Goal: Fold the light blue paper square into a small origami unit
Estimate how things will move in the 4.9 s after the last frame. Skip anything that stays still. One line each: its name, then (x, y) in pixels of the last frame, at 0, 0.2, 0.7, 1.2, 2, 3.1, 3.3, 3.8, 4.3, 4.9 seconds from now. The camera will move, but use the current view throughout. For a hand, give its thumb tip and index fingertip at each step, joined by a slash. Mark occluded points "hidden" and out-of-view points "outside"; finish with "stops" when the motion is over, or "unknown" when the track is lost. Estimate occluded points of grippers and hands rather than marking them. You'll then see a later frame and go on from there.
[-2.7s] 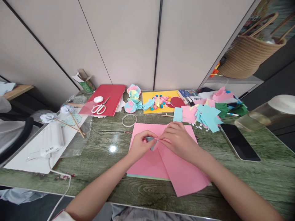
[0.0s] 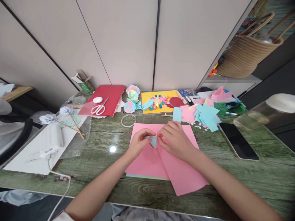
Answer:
light blue folded paper unit: (153, 141) (153, 139) (154, 137) (152, 135) hidden hidden hidden hidden hidden hidden
pink paper sheet: (183, 166) (182, 166) (183, 165) (182, 162) (181, 158) stops
small round pink and blue paper flower: (130, 107) (130, 107) (130, 107) (130, 107) (128, 105) (133, 103) (134, 101) (129, 103) stops
left hand: (152, 139)/(155, 135) (149, 139)/(154, 132) (149, 141)/(154, 130) (146, 136)/(149, 128) (127, 110)/(129, 105) (130, 109)/(132, 107) (137, 110)/(140, 107) (139, 106)/(142, 106) (140, 106)/(143, 105) (142, 105)/(144, 102)
right hand: (162, 136)/(161, 138) (163, 134)/(161, 136) (164, 132)/(162, 134) (176, 127)/(173, 127) (191, 133)/(189, 133) (190, 134)/(186, 135) stops

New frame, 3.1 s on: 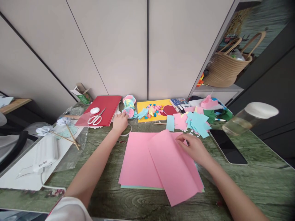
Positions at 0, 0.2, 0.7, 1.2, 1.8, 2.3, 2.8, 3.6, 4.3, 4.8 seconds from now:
pink paper sheet: (173, 166) (173, 166) (173, 166) (173, 166) (173, 166) (172, 166) (172, 166) (173, 166) (171, 169) (162, 159)
left hand: (126, 118)/(128, 117) (133, 120)/(135, 116) (135, 115)/(137, 115) (136, 115)/(138, 114) (138, 114)/(139, 111) (140, 115)/(139, 111) (138, 109)/(140, 109) (138, 110)/(140, 108) (144, 142)/(147, 138) (144, 142)/(136, 128)
right hand: (180, 141)/(177, 143) (180, 141)/(177, 143) (178, 142)/(176, 144) (179, 142)/(176, 143) (180, 141)/(177, 142) (181, 141)/(178, 142) (181, 141)/(178, 142) (180, 142)/(176, 140) (169, 156)/(171, 133) (167, 147)/(170, 132)

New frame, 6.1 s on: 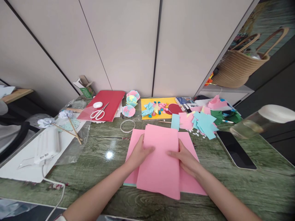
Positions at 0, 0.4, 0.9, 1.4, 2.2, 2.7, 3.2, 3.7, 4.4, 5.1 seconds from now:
pink paper sheet: (159, 161) (157, 175) (156, 188) (156, 188) (172, 151) (172, 151) stops
left hand: (154, 147)/(152, 135) (158, 160)/(160, 141) (156, 177)/(165, 162) (156, 177)/(165, 158) (148, 145)/(148, 136) (147, 144)/(148, 136) (147, 144)/(148, 136) stops
right hand: (170, 151)/(171, 136) (180, 143)/(174, 135) (171, 158)/(173, 159) (169, 153)/(170, 157) (197, 135)/(195, 134) stops

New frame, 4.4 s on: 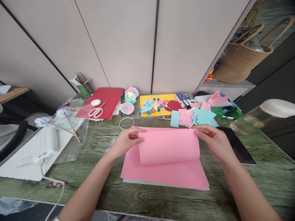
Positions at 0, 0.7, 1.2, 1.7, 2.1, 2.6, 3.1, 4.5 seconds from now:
pink paper sheet: (169, 147) (169, 147) (168, 147) (168, 147) (168, 150) (168, 156) (167, 155) (166, 152)
right hand: (196, 132)/(194, 129) (196, 132)/(194, 129) (195, 132)/(193, 129) (196, 133)/(193, 130) (195, 135)/(193, 133) (186, 140)/(179, 140) (186, 139)/(178, 139) (182, 140)/(178, 139)

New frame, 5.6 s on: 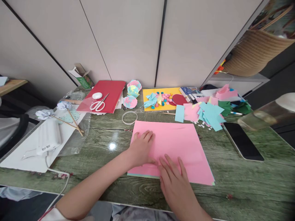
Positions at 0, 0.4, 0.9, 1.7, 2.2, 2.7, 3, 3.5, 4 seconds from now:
pink paper sheet: (169, 147) (169, 147) (167, 149) (168, 149) (168, 149) (168, 149) (168, 149) (168, 152) (184, 176)
left hand: (159, 163)/(157, 136) (159, 168)/(157, 136) (157, 170)/(157, 137) (146, 168)/(160, 138) (146, 168)/(160, 138) (148, 169)/(155, 140) (145, 169)/(152, 147) (152, 174)/(161, 165) (175, 153)/(179, 154)
right hand: (160, 178)/(156, 167) (158, 185)/(156, 176) (192, 186)/(184, 176) (157, 188)/(155, 180) (185, 189)/(177, 171) (209, 189)/(202, 172) (207, 187)/(203, 173) (203, 178)/(201, 172) (194, 158)/(185, 161)

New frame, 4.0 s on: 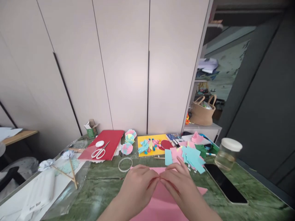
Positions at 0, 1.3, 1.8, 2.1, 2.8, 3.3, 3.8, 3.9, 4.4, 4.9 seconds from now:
pink paper sheet: (161, 194) (161, 165) (155, 167) (155, 168) (153, 166) (152, 162) (160, 162) (158, 162) (157, 175) (171, 161)
left hand: (155, 178)/(159, 181) (135, 149)/(133, 152) (147, 155)/(147, 159) (151, 159)/(152, 158) (140, 150)/(140, 153) (138, 148)/(138, 151) (143, 152)/(145, 151) (149, 155)/(150, 152) (156, 157)/(159, 160) (148, 155)/(150, 159)
right hand: (165, 179)/(161, 183) (186, 147)/(185, 153) (161, 155)/(157, 156) (159, 157)/(157, 162) (175, 157)/(175, 160) (190, 146)/(189, 150) (174, 148)/(172, 151) (170, 152)/(168, 154) (163, 155)/(160, 157) (180, 147)/(178, 149)

